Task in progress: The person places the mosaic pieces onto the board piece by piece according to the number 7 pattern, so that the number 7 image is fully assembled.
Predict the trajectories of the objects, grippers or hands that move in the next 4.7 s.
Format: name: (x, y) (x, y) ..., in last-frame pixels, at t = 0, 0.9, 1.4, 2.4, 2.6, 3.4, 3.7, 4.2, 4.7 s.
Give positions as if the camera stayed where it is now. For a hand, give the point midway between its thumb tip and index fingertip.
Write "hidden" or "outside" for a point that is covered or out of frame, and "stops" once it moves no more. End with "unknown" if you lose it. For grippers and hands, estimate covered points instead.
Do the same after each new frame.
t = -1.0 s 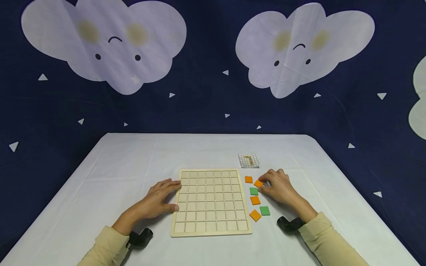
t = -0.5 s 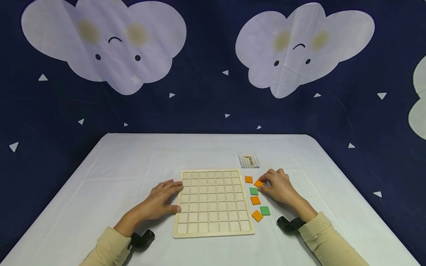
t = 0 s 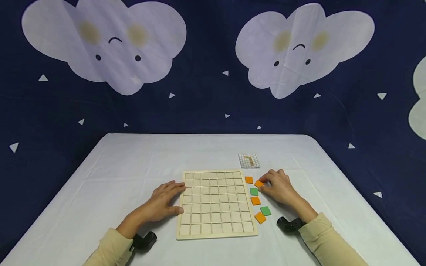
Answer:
orange square tile: (259, 184) (256, 181) (249, 179) (231, 178) (228, 179) (216, 179) (213, 179) (209, 180) (207, 181)
right hand: (261, 185) (257, 183) (251, 181) (233, 179) (230, 179) (217, 179) (214, 180) (209, 181) (207, 182)

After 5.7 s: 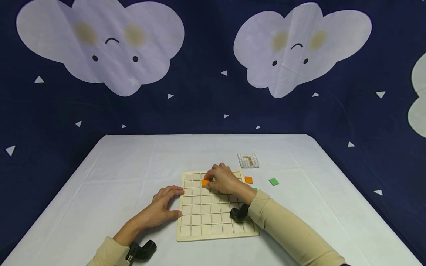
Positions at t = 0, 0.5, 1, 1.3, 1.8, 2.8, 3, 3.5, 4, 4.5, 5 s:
right hand: (206, 184) (205, 184) (206, 183) (206, 182) (209, 180) (223, 178) (227, 178) (235, 181) (245, 182) (254, 184) (265, 182)

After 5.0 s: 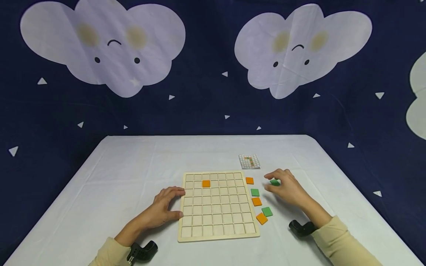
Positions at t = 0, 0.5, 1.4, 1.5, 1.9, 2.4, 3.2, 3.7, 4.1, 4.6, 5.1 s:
green square tile: (275, 183) (275, 183) (275, 183) (275, 183) (275, 183) (275, 183) (275, 184) (276, 184) (277, 185) (271, 182) (259, 178)
right hand: (266, 183) (270, 182) (274, 183) (274, 183) (275, 183) (275, 182) (277, 184) (279, 185) (279, 185) (274, 182) (262, 179)

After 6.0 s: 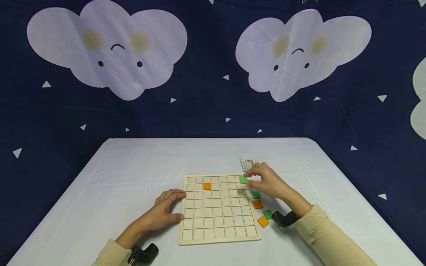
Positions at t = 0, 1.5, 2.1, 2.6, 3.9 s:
green square tile: (244, 180) (224, 176) (219, 178) (216, 180) (216, 185)
right hand: (246, 180) (227, 177) (222, 179) (218, 180) (217, 186)

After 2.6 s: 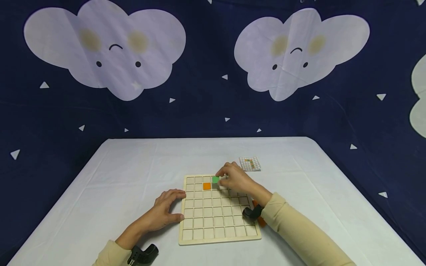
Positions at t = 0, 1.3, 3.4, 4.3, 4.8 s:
right hand: (218, 180) (217, 186) (219, 183) (232, 178) (243, 180)

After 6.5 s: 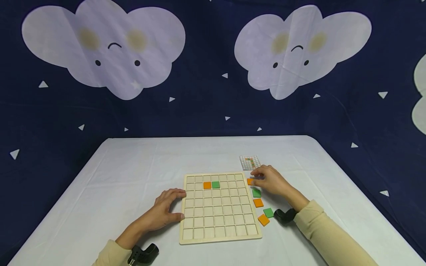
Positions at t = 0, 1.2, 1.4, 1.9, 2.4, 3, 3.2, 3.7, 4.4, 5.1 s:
orange square tile: (251, 182) (251, 182) (251, 182) (251, 182) (251, 181) (251, 177) (248, 176) (241, 176) (232, 177) (226, 178)
right hand: (252, 179) (253, 182) (253, 182) (253, 182) (253, 181) (253, 178) (251, 177) (245, 176) (235, 177) (228, 179)

